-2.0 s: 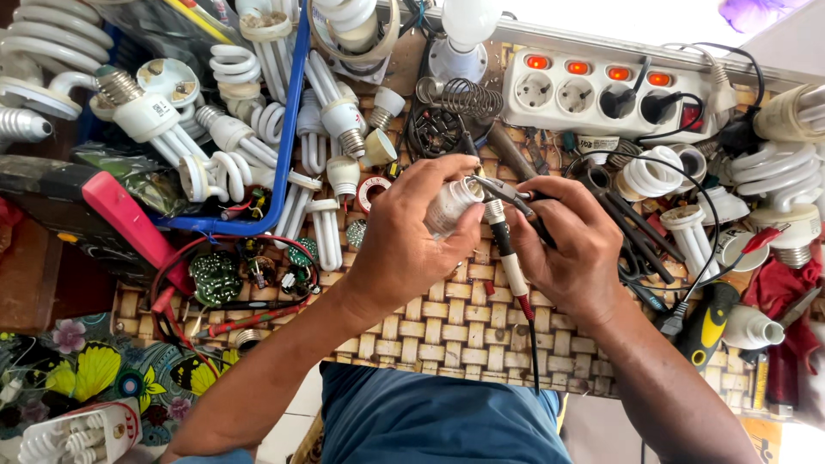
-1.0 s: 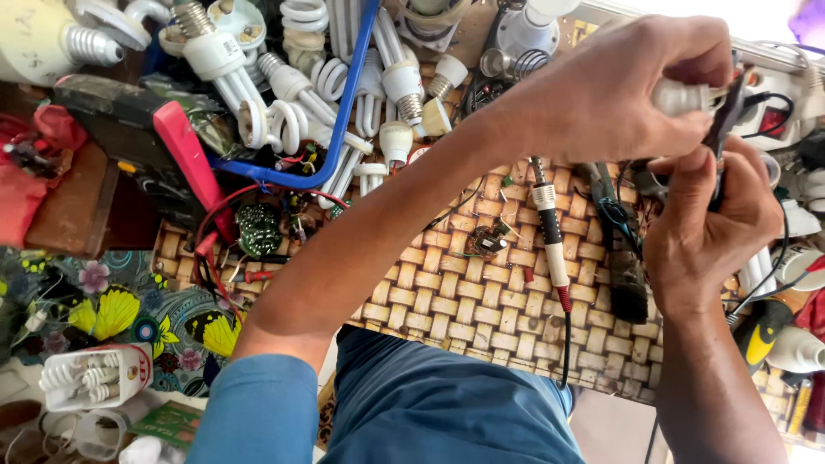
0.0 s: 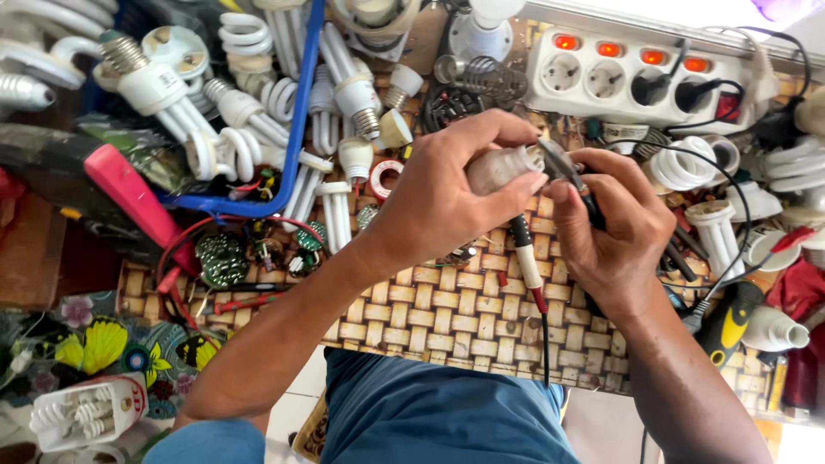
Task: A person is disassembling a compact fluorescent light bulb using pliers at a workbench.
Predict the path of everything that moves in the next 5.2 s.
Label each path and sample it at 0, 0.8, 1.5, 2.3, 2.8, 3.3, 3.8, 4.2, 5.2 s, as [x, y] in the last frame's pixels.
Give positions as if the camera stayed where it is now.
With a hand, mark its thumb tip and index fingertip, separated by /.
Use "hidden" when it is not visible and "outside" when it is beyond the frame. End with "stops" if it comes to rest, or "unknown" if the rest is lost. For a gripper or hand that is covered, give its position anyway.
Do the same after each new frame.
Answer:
white U-tube compact fluorescent bulb: [495, 170] [475, 180] [478, 185] [471, 202] [476, 212] [478, 207] [494, 214] [505, 218] [518, 192]
black-handled pliers: [570, 178] [557, 172] [559, 174] [560, 197] [553, 196] [645, 166] [585, 173] [615, 167] [634, 166]
left hand: [538, 180]/[533, 145] [512, 183]/[508, 150] [504, 184]/[507, 157] [495, 192]/[504, 172] [507, 172]/[513, 173] [500, 185]/[509, 184] [523, 239]/[528, 201] [534, 242]/[542, 202] [496, 185]/[510, 156]
right hand: [562, 184]/[563, 190] [553, 180]/[562, 179] [555, 185]/[559, 197] [551, 202]/[550, 210] [549, 197]/[560, 216] [613, 171]/[598, 182] [545, 191]/[549, 191] [571, 187]/[569, 192] [612, 164]/[639, 146]

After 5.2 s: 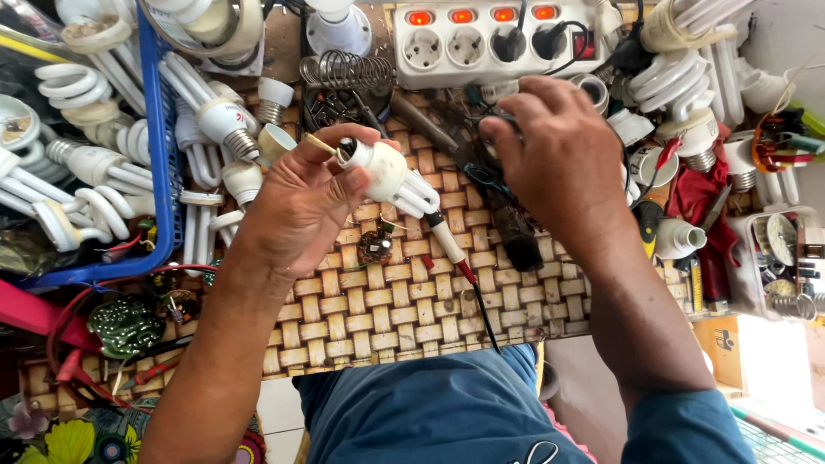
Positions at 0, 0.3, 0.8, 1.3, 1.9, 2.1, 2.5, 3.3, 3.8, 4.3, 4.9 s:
white U-tube compact fluorescent bulb: [391, 177] [399, 177] [383, 153] [362, 118] [346, 129] [342, 130] [351, 134] [367, 150] [362, 157] [355, 158] [361, 161]
black-handled pliers: [505, 122] [494, 123] [478, 123] [463, 123] stops
wooden-handled knife: [441, 138] [428, 128] [454, 104] [619, 11] [371, 160] [374, 159] [401, 141] [400, 181] [390, 194] [386, 190] [392, 194]
left hand: [366, 176]/[372, 144] [369, 171]/[375, 136] [339, 151]/[359, 124] [324, 152]/[352, 112] [367, 179]/[368, 130] [367, 182]/[358, 131] [379, 175]/[375, 132] [400, 188]/[377, 167] [400, 190]/[387, 165] [392, 180]/[374, 175] [396, 186]/[386, 173]
right hand: [483, 126]/[503, 102] [445, 147]/[442, 131] [461, 141]/[467, 123] [685, 25]/[703, 4] [431, 163]/[412, 137] [429, 168]/[396, 141] [420, 166]/[412, 133] [409, 183]/[398, 174] [412, 201]/[403, 185] stops

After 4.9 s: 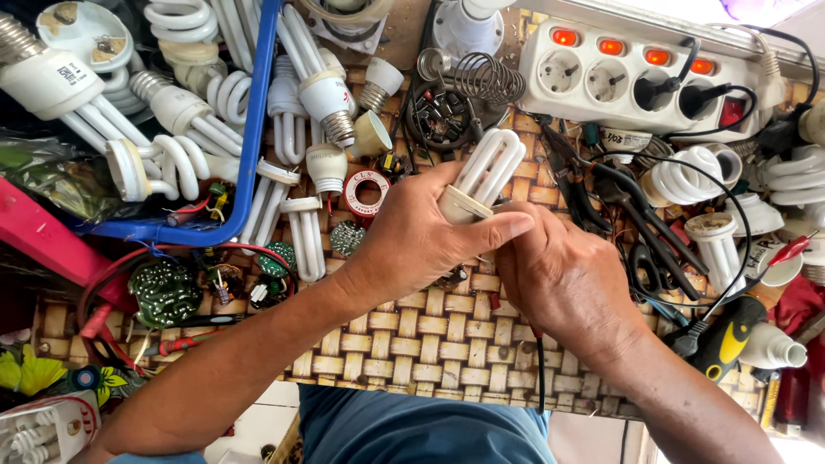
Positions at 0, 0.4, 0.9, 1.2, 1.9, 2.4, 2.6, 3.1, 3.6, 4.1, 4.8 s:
white U-tube compact fluorescent bulb: [478, 184] [476, 185] [470, 182] [469, 185] [487, 175] [484, 184] [490, 184] [491, 190] [474, 189] [470, 186] [464, 160]
wooden-handled knife: [489, 224] [491, 228] [481, 227] [485, 230] [510, 216] [509, 229] [514, 227] [507, 234] [475, 235] [476, 242] [621, 154]
left hand: [517, 225]/[497, 202] [520, 225]/[472, 202] [509, 215]/[465, 192] [506, 219]/[469, 180] [514, 229]/[505, 160] [506, 232]/[497, 185] [511, 231]/[513, 192] [517, 242]/[508, 198] [503, 212]/[459, 200] [496, 212]/[459, 189] [502, 202]/[475, 175]
right hand: [504, 236]/[504, 224] [509, 239]/[517, 241] [506, 248]/[505, 231] [505, 256]/[507, 246] [513, 233]/[519, 234] [510, 235]/[521, 239] [514, 230]/[522, 229] [513, 247]/[522, 245] [509, 251]/[506, 240] [497, 255]/[495, 229] [632, 194]/[620, 150]

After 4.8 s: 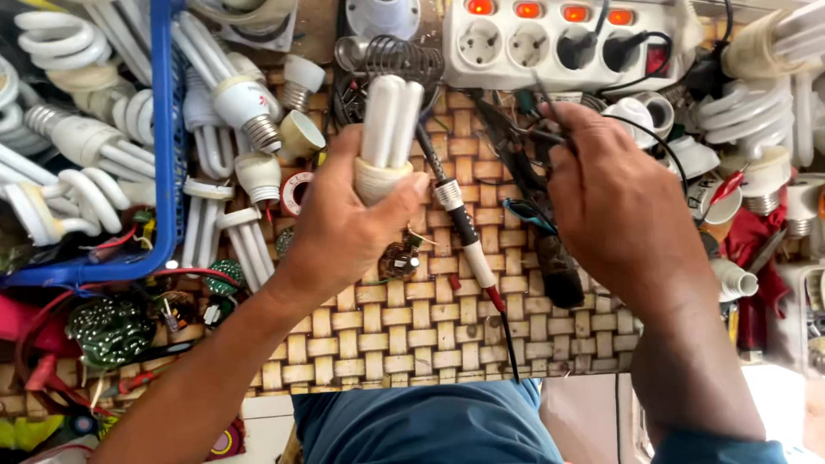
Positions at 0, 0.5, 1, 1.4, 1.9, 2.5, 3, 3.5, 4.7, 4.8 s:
white U-tube compact fluorescent bulb: [387, 147] [405, 156] [416, 163] [415, 162] [371, 167] [372, 165] [373, 172] [365, 190] [382, 200] [385, 202]
wooden-handled knife: [552, 116] [504, 165] stops
black-handled flat perforated blade tool: [557, 268] [557, 268] [569, 243] [581, 219] [472, 230] [456, 224] [455, 229] [443, 239] [453, 244] [453, 244]
left hand: [431, 183]/[403, 160] [440, 189]/[426, 160] [454, 200]/[435, 171] [453, 206]/[438, 182] [420, 210]/[397, 174] [416, 203]/[400, 180] [422, 206]/[403, 175] [400, 228]/[386, 208] [409, 226]/[393, 215] [408, 227]/[394, 212]
right hand: [555, 156]/[541, 114] [596, 137]/[602, 137] [546, 261]/[555, 243] [607, 244]/[587, 197] [455, 251]/[454, 202] [453, 240]/[453, 200] [456, 255]/[450, 211] [442, 267]/[432, 227] [448, 268]/[443, 230] [448, 268]/[442, 229]

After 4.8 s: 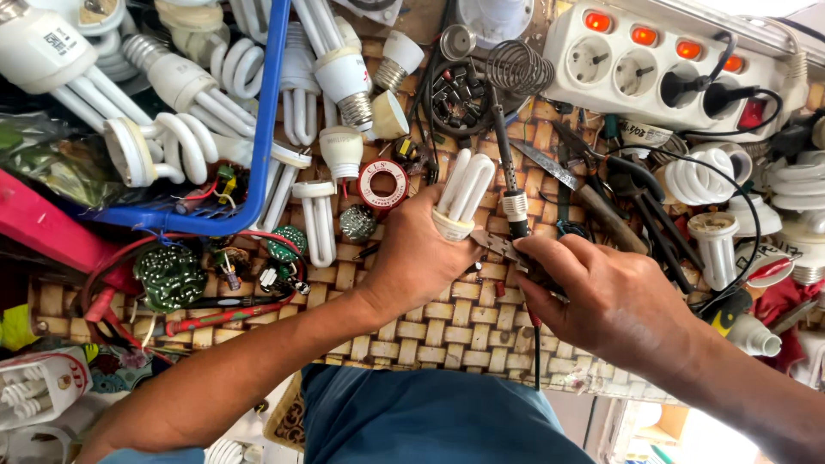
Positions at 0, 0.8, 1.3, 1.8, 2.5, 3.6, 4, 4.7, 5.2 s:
white U-tube compact fluorescent bulb: [460, 201] [461, 205] [461, 204] [460, 204] [463, 198] [474, 204] [484, 209] [490, 214] [479, 215]
black-handled flat perforated blade tool: [523, 259] [514, 260] [528, 263] [536, 258] [541, 260] [529, 260] [537, 266] [547, 277] [540, 284]
left hand: [480, 232]/[466, 213] [478, 239]/[464, 204] [476, 243]/[468, 203] [475, 248]/[473, 217] [492, 242]/[477, 215] [485, 244]/[456, 219] [488, 252]/[461, 221] [488, 255]/[466, 218] [496, 256]/[470, 218]
right hand: [518, 283]/[523, 245] [509, 280]/[516, 257] [514, 282]/[517, 255] [533, 282]/[539, 245] [533, 284]/[539, 245] [531, 289]/[549, 252] [535, 295]/[549, 260] [534, 296]/[542, 285] [529, 307]/[541, 271]

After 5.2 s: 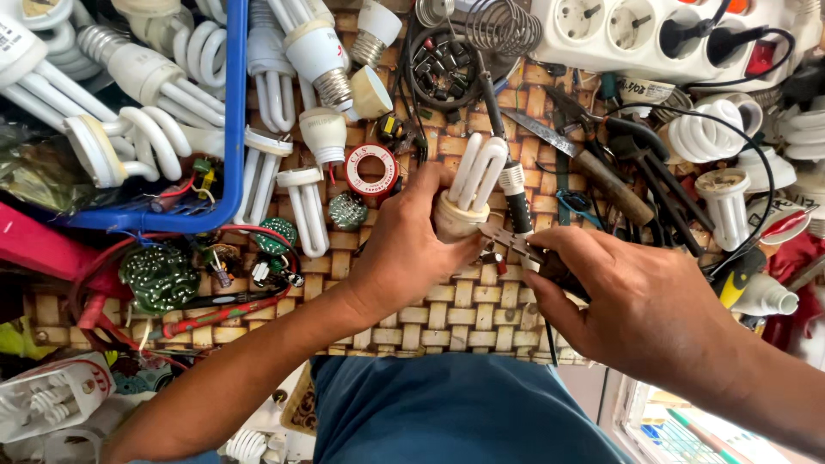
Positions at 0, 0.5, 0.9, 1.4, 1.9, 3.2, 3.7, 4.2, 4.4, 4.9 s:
white U-tube compact fluorescent bulb: [469, 191] [461, 195] [467, 199] [469, 201] [482, 203] [466, 197] [469, 191] [457, 186] [472, 183] [561, 200]
black-handled flat perforated blade tool: [536, 256] [524, 257] [525, 260] [530, 261] [542, 264] [520, 264] [533, 263] [650, 179] [658, 176] [770, 245]
left hand: [490, 232]/[459, 194] [481, 226]/[456, 203] [478, 232]/[458, 199] [474, 234]/[454, 204] [480, 234]/[464, 199] [477, 215]/[451, 188] [484, 217]/[452, 186] [491, 211]/[462, 198] [502, 214]/[475, 199] [567, 253]/[554, 171]
right hand: [526, 281]/[536, 244] [515, 278]/[533, 248] [518, 283]/[533, 255] [521, 285]/[527, 254] [526, 287]/[533, 261] [505, 284]/[532, 268] [513, 280]/[523, 258] [628, 209]/[659, 161] [644, 200]/[680, 163] [624, 177]/[592, 138]

